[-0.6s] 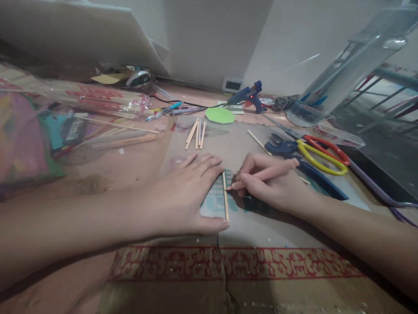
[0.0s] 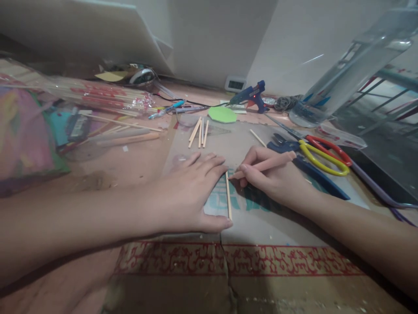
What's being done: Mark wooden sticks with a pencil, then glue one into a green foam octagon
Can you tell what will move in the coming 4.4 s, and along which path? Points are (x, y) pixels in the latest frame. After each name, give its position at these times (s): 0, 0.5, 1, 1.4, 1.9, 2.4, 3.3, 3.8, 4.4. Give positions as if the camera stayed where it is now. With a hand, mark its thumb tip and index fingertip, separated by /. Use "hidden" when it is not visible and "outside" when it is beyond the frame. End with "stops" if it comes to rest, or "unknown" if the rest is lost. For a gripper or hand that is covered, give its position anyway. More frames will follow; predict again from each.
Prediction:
short wooden stick: (229, 195) (229, 195) (228, 196) (228, 197) (229, 196) (229, 196) (233, 191) (234, 187) (227, 192)
pink marker pen: (264, 167) (263, 166) (264, 166) (260, 164) (264, 167) (263, 162) (273, 154) (264, 166) (277, 156)
left hand: (229, 223)/(226, 167) (230, 224)/(227, 168) (230, 224)/(227, 168) (229, 224)/(227, 168) (229, 225)/(227, 169) (229, 222)/(226, 167) (227, 219)/(231, 161) (229, 215)/(235, 154) (232, 223)/(227, 166)
right hand: (236, 166)/(240, 182) (235, 167)/(240, 184) (237, 165)/(238, 176) (235, 164)/(238, 174) (236, 166)/(238, 181) (238, 161)/(240, 174) (250, 148)/(244, 153) (232, 182)/(246, 166) (253, 144)/(235, 154)

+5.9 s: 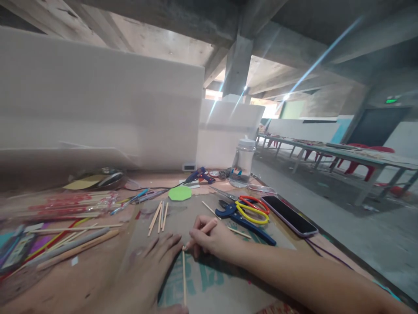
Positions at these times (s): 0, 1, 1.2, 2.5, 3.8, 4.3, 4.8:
pink marker pen: (202, 233) (204, 234) (204, 235) (202, 238) (203, 247) (202, 260) (200, 263)
left hand: (176, 310)/(182, 246) outside/(184, 246) outside/(183, 246) outside/(183, 248) outside/(183, 244) (186, 310)/(183, 244) (184, 313)/(182, 245)
right hand: (185, 233)/(193, 237) (187, 236)/(196, 243) (186, 236)/(196, 244) (183, 240)/(194, 248) (183, 254)/(197, 264) (179, 282)/(195, 281) (179, 281)/(194, 286)

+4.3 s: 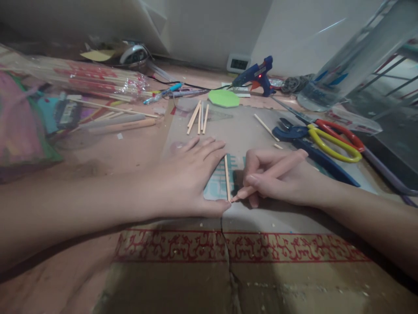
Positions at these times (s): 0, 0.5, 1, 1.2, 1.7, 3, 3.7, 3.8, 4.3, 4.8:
short wooden stick: (227, 178) (227, 179) (229, 181) (231, 183) (233, 184) (241, 171) (231, 177) (231, 178) (228, 180) (227, 183)
pink marker pen: (271, 175) (265, 177) (278, 154) (281, 141) (283, 134) (278, 141) (269, 144) (267, 146) (265, 147) (264, 147)
left hand: (229, 203)/(228, 153) (227, 205)/(226, 154) (232, 206)/(227, 153) (232, 208)/(228, 153) (234, 205)/(236, 156) (234, 205)/(246, 150) (234, 220)/(235, 160) (235, 222)/(233, 161) (228, 217)/(241, 162) (230, 223)/(237, 162)
right hand: (234, 186)/(252, 190) (236, 186)/(249, 194) (250, 142)/(255, 158) (258, 130)/(247, 140) (266, 121)/(243, 131) (240, 164)/(260, 148) (231, 158)/(251, 148) (232, 159)/(249, 149) (233, 161)/(247, 151) (231, 164)/(245, 152)

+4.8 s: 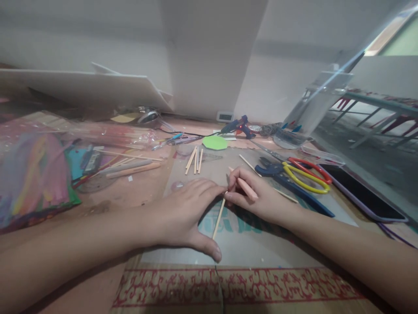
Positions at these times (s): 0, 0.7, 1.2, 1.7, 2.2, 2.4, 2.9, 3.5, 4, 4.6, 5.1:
short wooden stick: (219, 218) (216, 216) (217, 218) (217, 218) (218, 217) (217, 218) (222, 208) (225, 209) (226, 211) (223, 211) (219, 212)
pink marker pen: (244, 185) (254, 181) (249, 184) (248, 185) (248, 184) (249, 185) (254, 178) (249, 187) (248, 186) (242, 176) (248, 179)
left hand: (223, 260)/(227, 197) (218, 258)/(221, 193) (221, 259)/(219, 194) (220, 258)/(221, 197) (222, 258)/(220, 195) (221, 257)/(220, 196) (225, 248)/(227, 181) (227, 251)/(227, 183) (225, 256)/(227, 183) (227, 257)/(226, 184) (227, 251)/(220, 193)
right hand: (219, 201)/(231, 189) (235, 181)/(238, 185) (227, 185)/(236, 195) (226, 187)/(233, 203) (227, 185)/(236, 201) (227, 185)/(235, 198) (230, 179)/(231, 175) (224, 196)/(232, 180) (227, 196)/(231, 181) (228, 180)/(229, 175) (230, 177)/(235, 183)

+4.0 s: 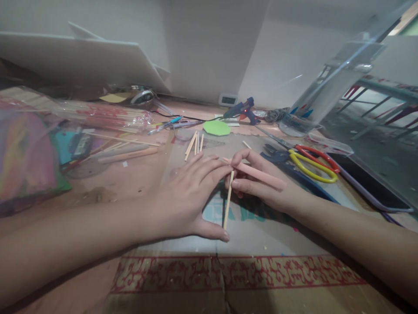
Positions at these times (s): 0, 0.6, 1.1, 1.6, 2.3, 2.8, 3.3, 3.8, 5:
short wooden stick: (229, 200) (225, 200) (220, 200) (220, 201) (220, 201) (220, 201) stops
pink marker pen: (254, 174) (248, 163) (253, 166) (251, 169) (250, 172) (251, 173) (251, 174) (252, 176) (262, 189)
left hand: (227, 243)/(230, 170) (228, 244)/(229, 172) (229, 239)/(222, 181) (229, 239)/(220, 182) (230, 237)/(220, 183) (230, 239)/(220, 184) (229, 237)/(219, 182) (229, 238)/(219, 182) (227, 234)/(219, 178)
right hand: (231, 184)/(236, 168) (233, 166)/(233, 162) (233, 165)/(239, 171) (229, 170)/(234, 179) (227, 175)/(234, 183) (228, 177)/(232, 187) (228, 176)/(232, 187) (228, 179)/(230, 190) (233, 186)/(247, 191)

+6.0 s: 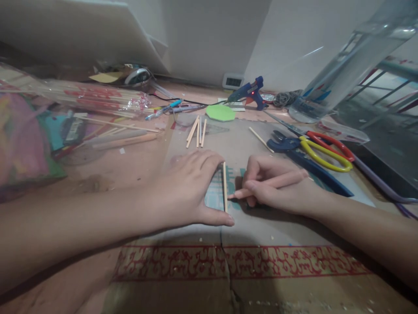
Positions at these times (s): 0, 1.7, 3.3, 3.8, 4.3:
pink marker pen: (269, 185) (247, 134) (195, 139) (156, 137) hidden
orange pencil: (125, 141) hidden hidden hidden (196, 110)
left hand: (231, 224)/(223, 167) (174, 128)/(173, 119) (159, 147)/(156, 152) (131, 148)/(125, 144) (190, 120)/(190, 128)
right hand: (237, 185)/(254, 188) (248, 139)/(235, 135) (236, 157)/(227, 133) (259, 140)/(249, 136) (236, 154)/(223, 143)

